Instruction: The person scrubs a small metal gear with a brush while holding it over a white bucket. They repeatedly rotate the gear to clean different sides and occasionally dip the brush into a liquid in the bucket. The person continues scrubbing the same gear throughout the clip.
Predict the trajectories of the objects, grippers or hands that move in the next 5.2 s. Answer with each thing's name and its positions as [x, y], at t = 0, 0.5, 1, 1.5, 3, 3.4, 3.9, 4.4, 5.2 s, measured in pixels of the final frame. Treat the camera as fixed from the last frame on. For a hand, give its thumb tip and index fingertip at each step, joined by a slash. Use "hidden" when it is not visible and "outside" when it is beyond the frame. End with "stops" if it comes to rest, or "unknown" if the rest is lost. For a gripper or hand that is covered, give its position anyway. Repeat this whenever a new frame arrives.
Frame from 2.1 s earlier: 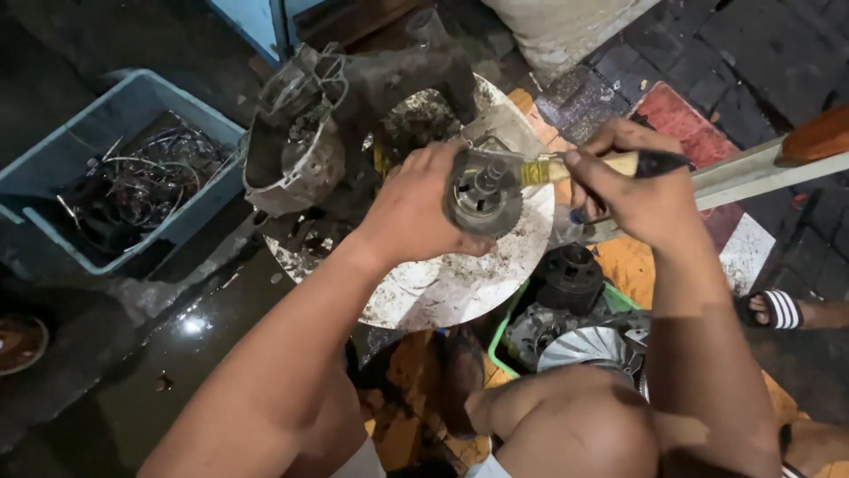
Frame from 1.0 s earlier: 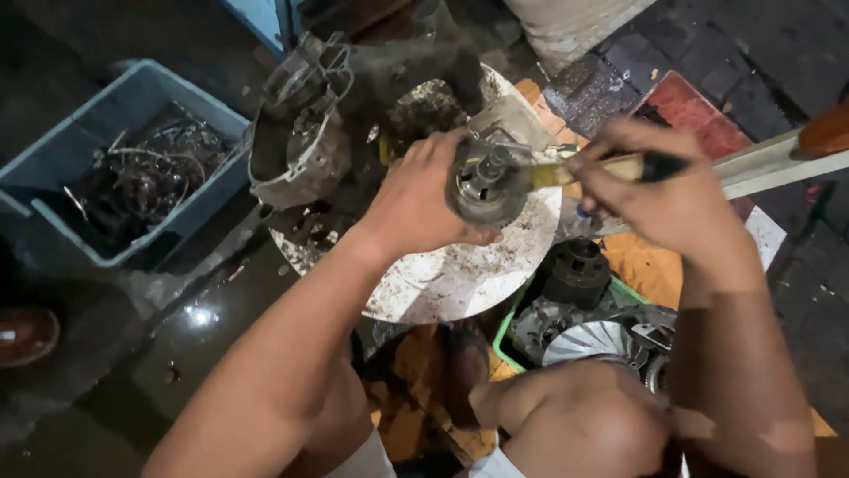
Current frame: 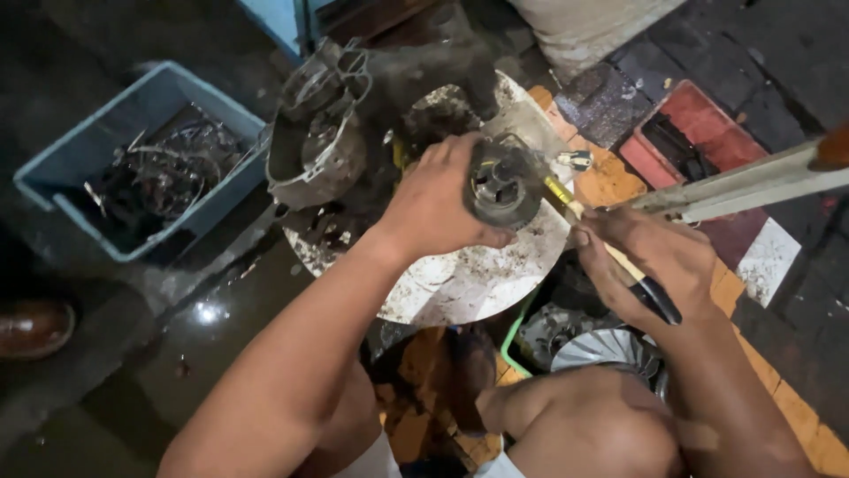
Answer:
wooden paintbrush with black tip: [601, 242] [568, 250] [591, 251] [600, 253] [604, 238] [577, 241] [566, 256] [621, 193] [614, 191]
left hand: [513, 242]/[476, 134] [512, 240]/[476, 134] [530, 253]/[494, 136] [526, 247]/[488, 135] [519, 238]/[470, 127] [516, 238]/[479, 137] [511, 241]/[475, 138] [515, 244]/[476, 134] [509, 247]/[479, 136]
right hand: [586, 232]/[581, 234] [554, 248]/[554, 247] [577, 249]/[581, 261] [594, 266]/[591, 274] [602, 262]/[593, 258] [567, 246]/[560, 245] [575, 259]/[573, 237] [601, 189]/[609, 201] [588, 189]/[591, 195]

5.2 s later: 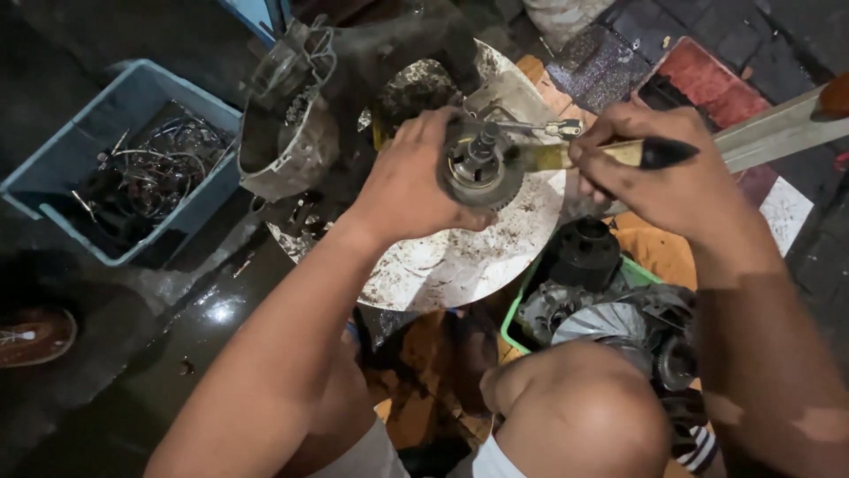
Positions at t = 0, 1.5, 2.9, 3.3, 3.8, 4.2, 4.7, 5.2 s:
metal gear with shaft: [480, 165] [481, 163] [483, 160] [477, 162] [491, 166] [474, 167] [439, 135] [448, 139]
wooden paintbrush with black tip: [597, 155] [557, 199] [558, 71] [582, 136] [577, 198] [616, 194] [510, 243] [487, 257]
left hand: [492, 223]/[455, 108] [492, 221]/[458, 106] [492, 220]/[435, 62] [489, 218]/[461, 101] [497, 228]/[469, 108] [492, 141]/[472, 115] [439, 96]/[420, 88] [452, 99]/[435, 84]
right hand: [570, 156]/[573, 162] [539, 210]/[527, 197] [527, 79]/[531, 86] [550, 132]/[558, 145] [550, 190]/[553, 192] [599, 176]/[605, 181] [499, 242]/[499, 233] [479, 255]/[487, 261]

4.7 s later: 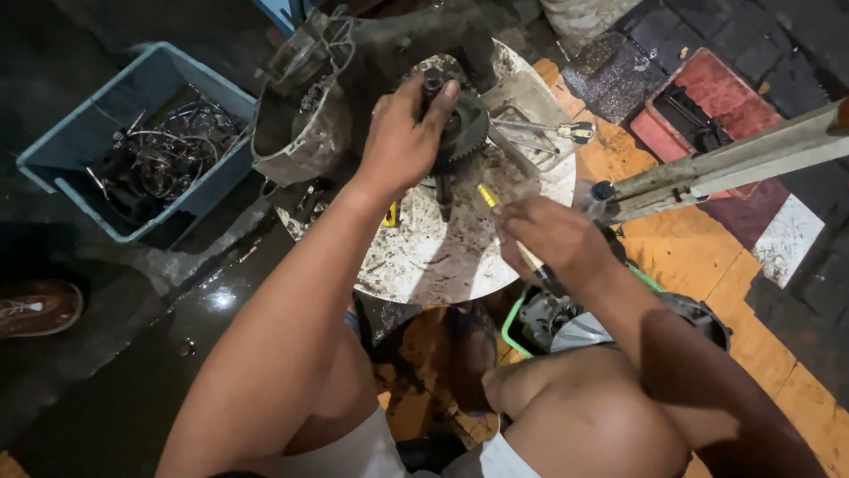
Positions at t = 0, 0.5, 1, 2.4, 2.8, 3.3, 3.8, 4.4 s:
metal gear with shaft: [451, 127] [460, 132] [479, 147] [507, 166] [502, 169] [501, 168] stops
wooden paintbrush with black tip: [516, 239] [492, 253] [497, 253] [580, 229] [593, 227] [562, 235] [598, 212] [620, 195]
left hand: [453, 88]/[434, 81] [466, 91]/[450, 77] [493, 112]/[480, 94] [523, 138]/[516, 123] [518, 149]/[513, 131] [516, 142]/[497, 135] [519, 145]/[510, 126] [497, 155]/[498, 115]
right hand: [505, 237]/[506, 228] [484, 250]/[491, 256] [487, 260]/[486, 253] [559, 218]/[551, 207] [563, 227]/[561, 213] [537, 229]/[537, 219] [572, 205]/[568, 199] [606, 181]/[603, 182]

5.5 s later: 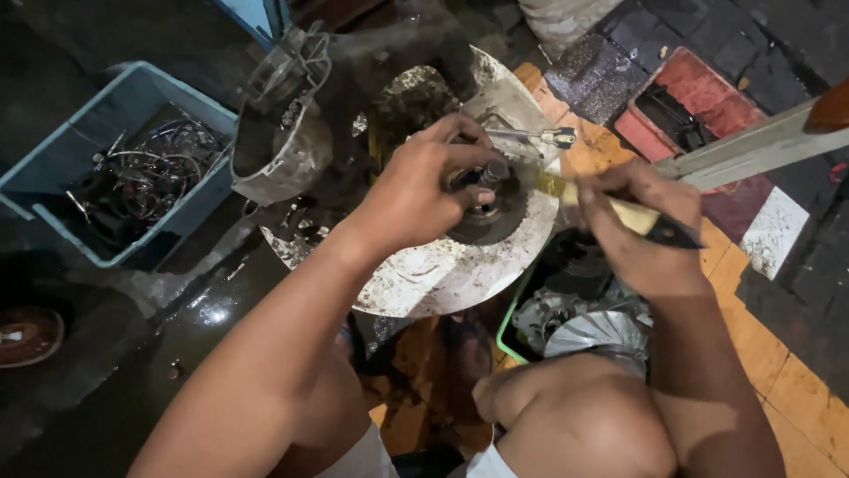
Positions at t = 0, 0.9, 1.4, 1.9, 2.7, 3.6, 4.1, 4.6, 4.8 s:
metal gear with shaft: [487, 200] [487, 190] [480, 178] [467, 163] [488, 180] [480, 188] [481, 176] [472, 172] [470, 172]
wooden paintbrush with black tip: [608, 206] [577, 236] [605, 263] [473, 268] [494, 275] [537, 293] [530, 280] [531, 288] [534, 266]
left hand: [494, 197]/[504, 165] [494, 183]/[490, 154] [482, 174]/[480, 128] [467, 144]/[455, 102] [504, 159]/[489, 138] [494, 151]/[470, 158] [480, 147]/[480, 135] [477, 141]/[462, 128] [481, 142]/[460, 119]
right hand: [576, 194]/[578, 198] [552, 233]/[553, 223] [580, 255]/[573, 246] [473, 281]/[470, 270] [476, 287]/[494, 280] [524, 299]/[505, 284] [536, 275]/[516, 281] [522, 271]/[522, 284] [525, 264]/[511, 273]

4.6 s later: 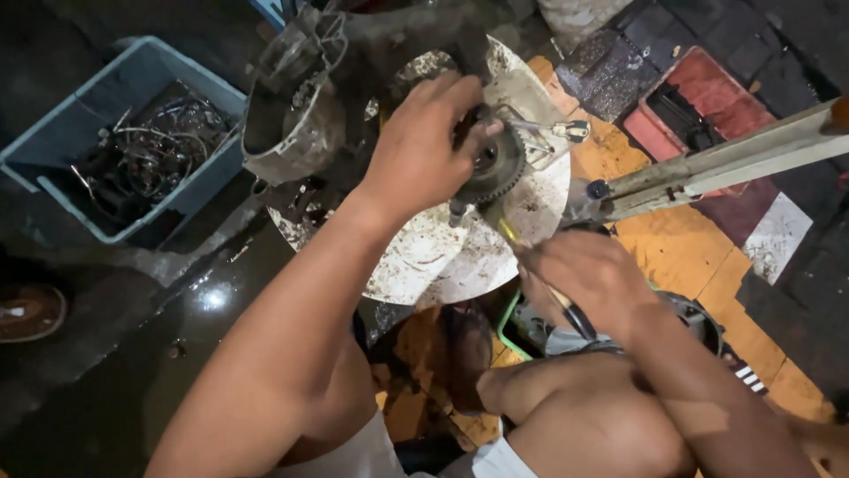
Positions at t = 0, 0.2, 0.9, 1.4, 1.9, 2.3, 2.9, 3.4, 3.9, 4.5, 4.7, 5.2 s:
metal gear with shaft: [487, 157] [485, 156] [480, 146] [517, 179] [519, 176] [519, 172] [510, 169] [503, 163] [508, 168] [505, 170] [504, 170] [500, 163]
wooden paintbrush with black tip: [541, 275] [545, 254] [599, 242] [608, 239] [590, 260] [594, 239] [601, 208] [593, 212] [597, 240] [588, 243] [593, 230] [583, 226]
left hand: [494, 125]/[479, 111] [498, 125]/[477, 102] [468, 132]/[506, 79] [534, 161]/[544, 140] [531, 152]/[542, 133] [528, 148]/[540, 128] [517, 142]/[532, 122] [507, 135]/[524, 114] [517, 149]/[529, 132] [521, 146]/[511, 131] [526, 148]/[500, 134] [523, 143]/[508, 129]
right hand: [534, 258]/[532, 271] [537, 251]/[522, 260] [595, 231]/[590, 224] [577, 220]/[579, 209] [558, 231]/[550, 227] [570, 219]/[570, 209] [585, 192]/[582, 190] [576, 196]/[574, 184] [570, 224]/[564, 214] [563, 227]/[561, 224] [564, 219]/[570, 217] [557, 217]/[562, 218]

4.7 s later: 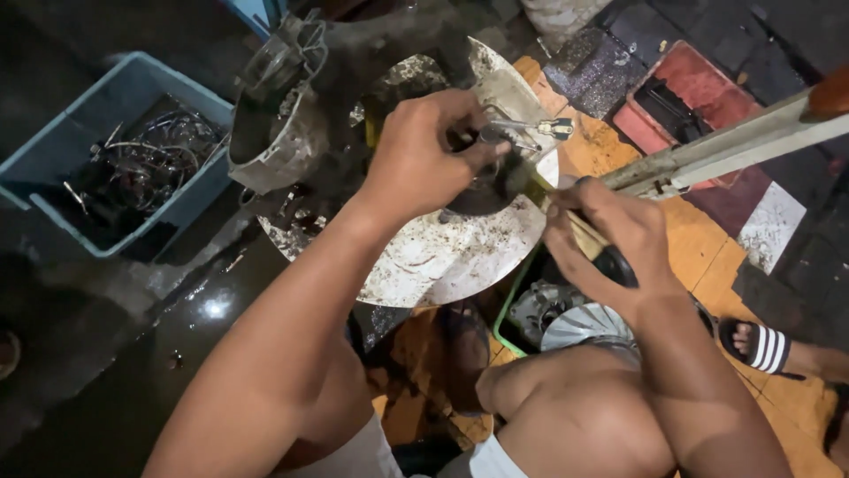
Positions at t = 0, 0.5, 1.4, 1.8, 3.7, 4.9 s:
metal gear with shaft: [486, 170] [481, 164] [476, 159] [480, 160] [476, 163] [475, 151]
wooden paintbrush with black tip: [574, 226] [565, 223] [569, 220] [570, 225] [573, 99] [580, 201]
left hand: [506, 148]/[479, 135] [502, 143]/[487, 130] [491, 136]/[473, 120] [485, 143]/[490, 119] [478, 153]/[476, 126] [480, 129]/[471, 114]
right hand: [546, 216]/[552, 214] [538, 214]/[544, 215] [542, 208]/[546, 209] [539, 205]/[539, 195] [551, 124]/[566, 95] [565, 194]/[566, 195]

